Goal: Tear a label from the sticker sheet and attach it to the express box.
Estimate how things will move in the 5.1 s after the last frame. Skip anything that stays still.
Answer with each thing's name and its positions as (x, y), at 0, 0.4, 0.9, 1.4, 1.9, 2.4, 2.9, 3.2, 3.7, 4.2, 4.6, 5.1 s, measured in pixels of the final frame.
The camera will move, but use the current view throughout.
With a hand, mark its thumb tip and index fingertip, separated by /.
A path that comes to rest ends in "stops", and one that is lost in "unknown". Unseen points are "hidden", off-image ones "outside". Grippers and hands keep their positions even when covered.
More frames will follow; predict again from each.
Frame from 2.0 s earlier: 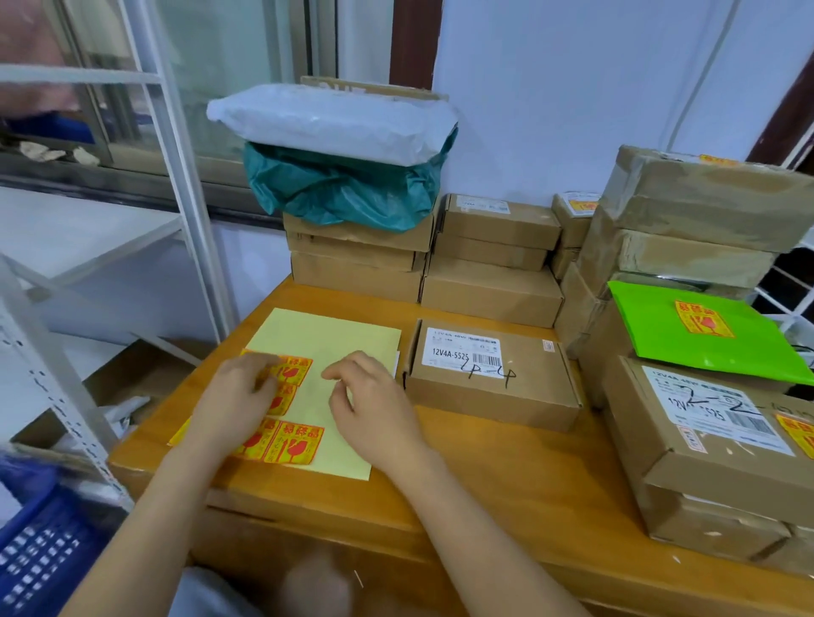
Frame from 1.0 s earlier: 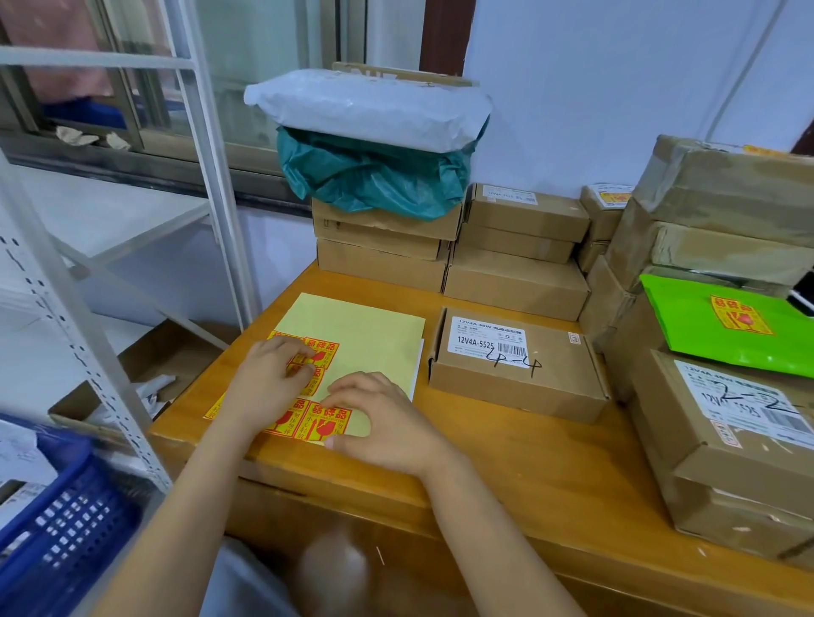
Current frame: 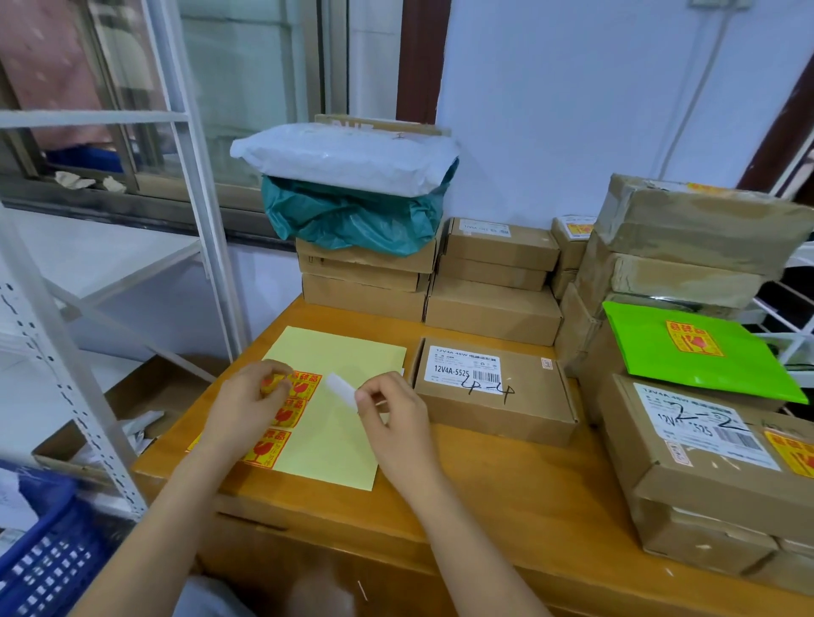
yellow and red fragile sticker: (341, 389) (395, 359) (473, 345) (523, 363) (505, 361) (510, 369) (516, 368) (515, 372) (513, 375) stops
left hand: (287, 377)/(293, 367) (352, 331)/(380, 381) (462, 337)/(462, 353) (513, 357)/(512, 364) (496, 343)/(494, 360) (506, 348)/(505, 366) (508, 352)/(517, 357) (505, 366)/(516, 343) (501, 357)/(511, 351) (498, 355)/(506, 355) (499, 358)/(507, 359) (500, 362)/(507, 360)
right hand: (359, 391)/(356, 400) (414, 363)/(420, 366) (519, 344)/(512, 340) (557, 355)/(540, 363) (534, 351)/(525, 356) (530, 361)/(522, 363) (531, 365)/(526, 375) (529, 367)/(529, 378) (516, 374)/(531, 378) stops

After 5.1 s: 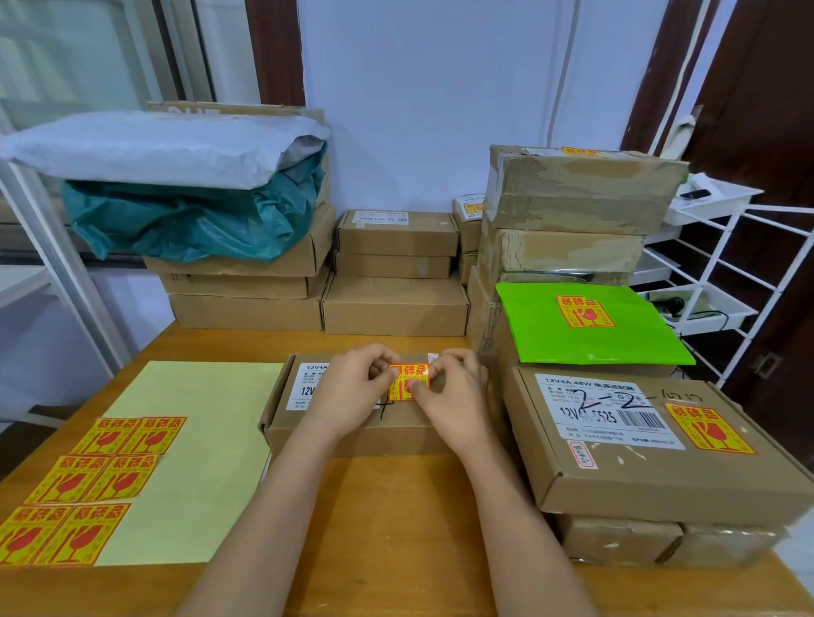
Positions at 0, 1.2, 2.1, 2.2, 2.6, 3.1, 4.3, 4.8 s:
yellow and red fragile sticker: (408, 380) (409, 383) (407, 383) (406, 383) (408, 384) (408, 384) (407, 385) (376, 317)
cardboard box marked 4-4: (382, 403) (382, 403) (382, 403) (382, 403) (382, 403) (382, 403) (348, 408) (258, 342)
left hand: (395, 366)/(402, 363) (402, 385)/(394, 336) (407, 365)/(385, 348) (402, 363)/(385, 349) (383, 355)/(386, 348) (408, 385)/(401, 341) (289, 389)/(289, 398) (208, 332)/(192, 297)
right hand: (409, 378)/(428, 381) (406, 387)/(432, 354) (413, 367)/(439, 351) (419, 365)/(438, 351) (434, 364)/(436, 351) (408, 381)/(444, 344) (430, 377)/(427, 377) (399, 330)/(445, 284)

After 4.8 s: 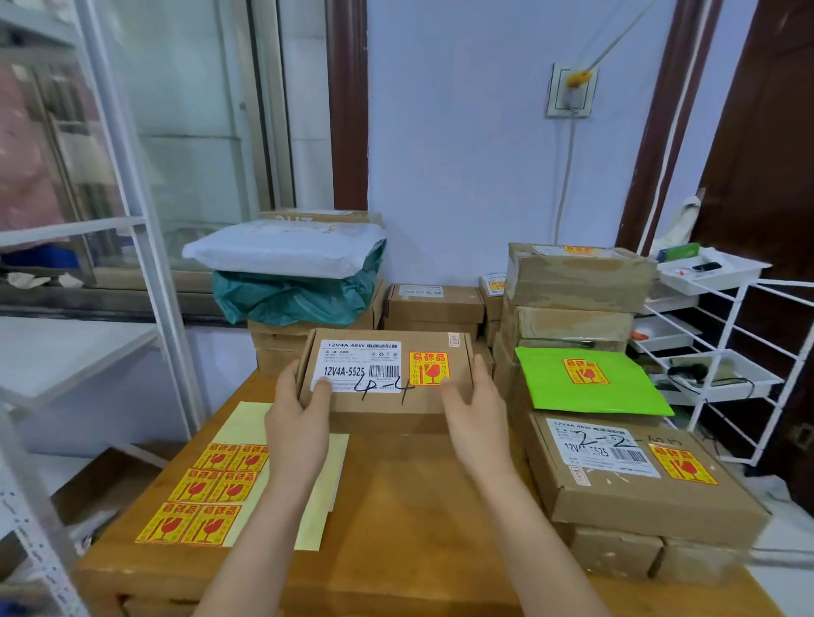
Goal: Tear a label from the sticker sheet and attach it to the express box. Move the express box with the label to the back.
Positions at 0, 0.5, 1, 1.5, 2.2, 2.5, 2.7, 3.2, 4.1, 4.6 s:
yellow and red fragile sticker: (430, 369) (561, 333) (681, 383) (677, 419) (682, 428) (683, 425) stops
cardboard box marked 4-4: (387, 377) (506, 343) (614, 391) (612, 428) (616, 438) (616, 436) (620, 435) (620, 432) (668, 442) (668, 442)
left hand: (322, 375)/(309, 351) (444, 332)/(416, 297) (583, 384)/(537, 341) (588, 418)/(548, 383) (584, 424)/(550, 415) (593, 422)/(555, 404) (596, 420)/(560, 403) (557, 399)/(527, 390) (417, 311)/(407, 317) (415, 298)/(395, 289)
right hand: (446, 378)/(477, 347) (588, 350)/(613, 309) (726, 395)/(749, 366) (729, 425)/(736, 412) (742, 426)/(732, 416) (740, 419)/(717, 412) (742, 416)/(723, 419) (717, 396)/(705, 391) (466, 309)/(470, 324) (458, 306)/(465, 301)

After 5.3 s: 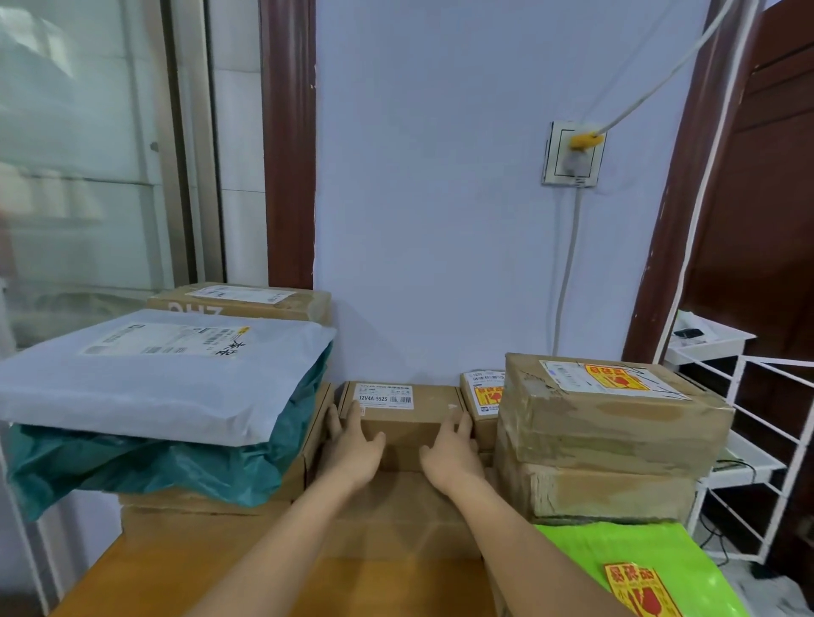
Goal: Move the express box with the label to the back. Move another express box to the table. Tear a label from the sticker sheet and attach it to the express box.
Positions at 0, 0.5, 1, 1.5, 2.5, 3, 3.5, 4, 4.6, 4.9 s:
small cardboard box with white label: (402, 413) (399, 419) (402, 421) (403, 446) (406, 467) (397, 528) outside outside outside outside
left hand: (379, 428)/(352, 392) (383, 435)/(352, 422) (376, 451)/(346, 435) (370, 465)/(325, 447) (369, 489)/(322, 480) (339, 539)/(294, 522) outside outside outside outside
right hand: (429, 442)/(451, 409) (419, 447)/(440, 422) (418, 462)/(435, 438) (434, 463)/(453, 441) (442, 454)/(482, 438) (458, 497)/(483, 479) outside outside outside outside

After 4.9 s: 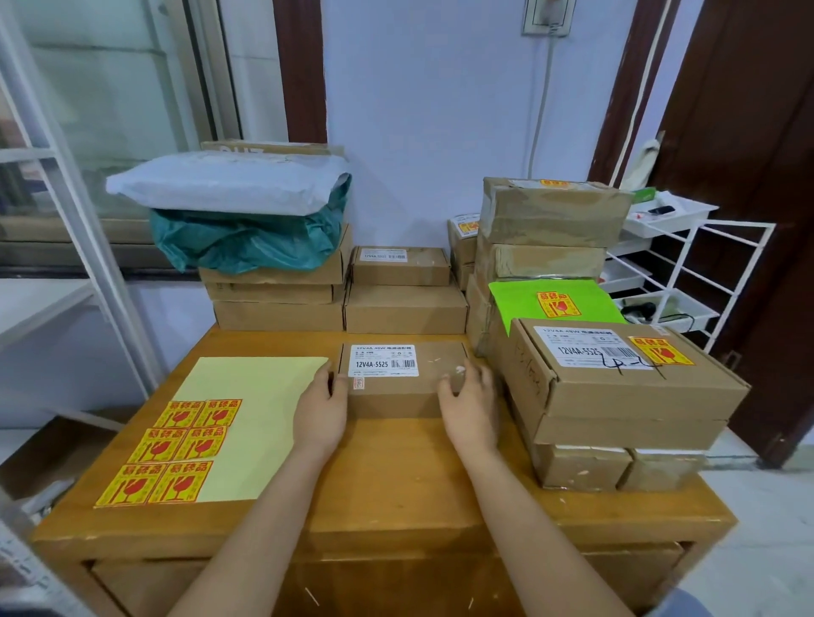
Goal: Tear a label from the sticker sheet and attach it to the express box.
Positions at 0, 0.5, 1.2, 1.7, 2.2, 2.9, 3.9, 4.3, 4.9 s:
small cardboard box with white label: (404, 377) (405, 378) (385, 371) stops
yellow and red fragile sticker: (200, 444) (200, 444) (200, 444) (200, 444) (200, 444) (200, 444) (367, 346) (412, 348) (413, 351)
left hand: (337, 370)/(331, 355) (296, 370)/(301, 359) (224, 422)/(209, 405) (206, 420)/(220, 399) (189, 426)/(222, 407) (186, 428)/(214, 406) (304, 387)/(323, 365) (386, 395)/(383, 396) (363, 359)/(351, 381)
right hand: (448, 374)/(465, 360) (455, 390)/(457, 367) (305, 412)/(295, 415) (242, 423)/(243, 416) (238, 420)/(237, 427) (241, 416)/(240, 425) (393, 345)/(389, 349) (435, 348)/(430, 350) (428, 343)/(426, 352)

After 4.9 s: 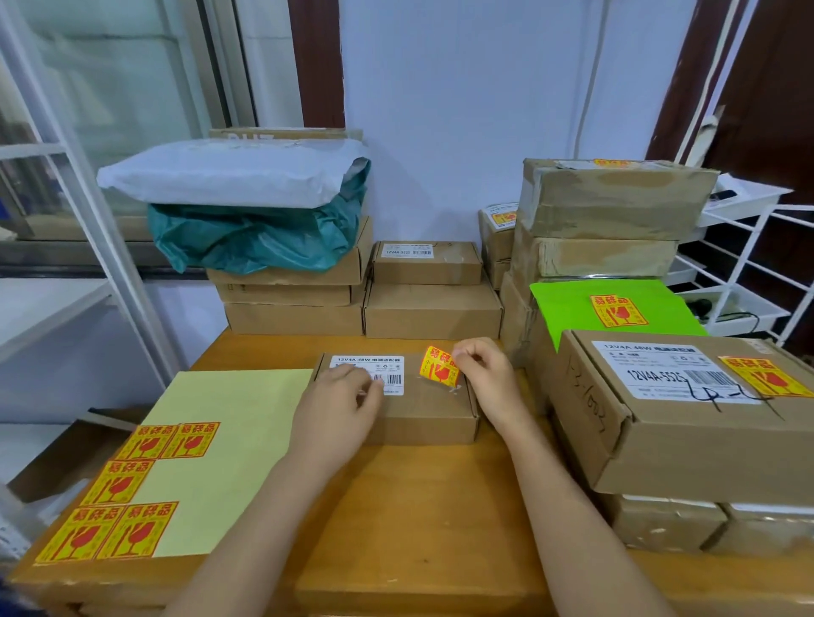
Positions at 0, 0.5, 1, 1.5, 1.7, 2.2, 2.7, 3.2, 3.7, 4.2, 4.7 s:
left hand: (381, 375)/(368, 398) (426, 367)/(423, 361) (426, 369)/(422, 362) (428, 370)/(418, 363) (429, 369)/(419, 361) (430, 368)/(419, 364) (429, 370)/(415, 361) (423, 373)/(416, 368) (417, 370)/(415, 373) (426, 359)/(410, 370) (413, 359)/(406, 372)
right hand: (457, 354)/(455, 365) (440, 359)/(451, 371) (445, 360)/(455, 370) (443, 362)/(448, 367) (442, 362)/(448, 366) (441, 363)/(448, 366) (457, 363)/(449, 354) (434, 380)/(442, 347) (443, 369)/(444, 351) (436, 364)/(447, 350) (451, 363)/(445, 352)

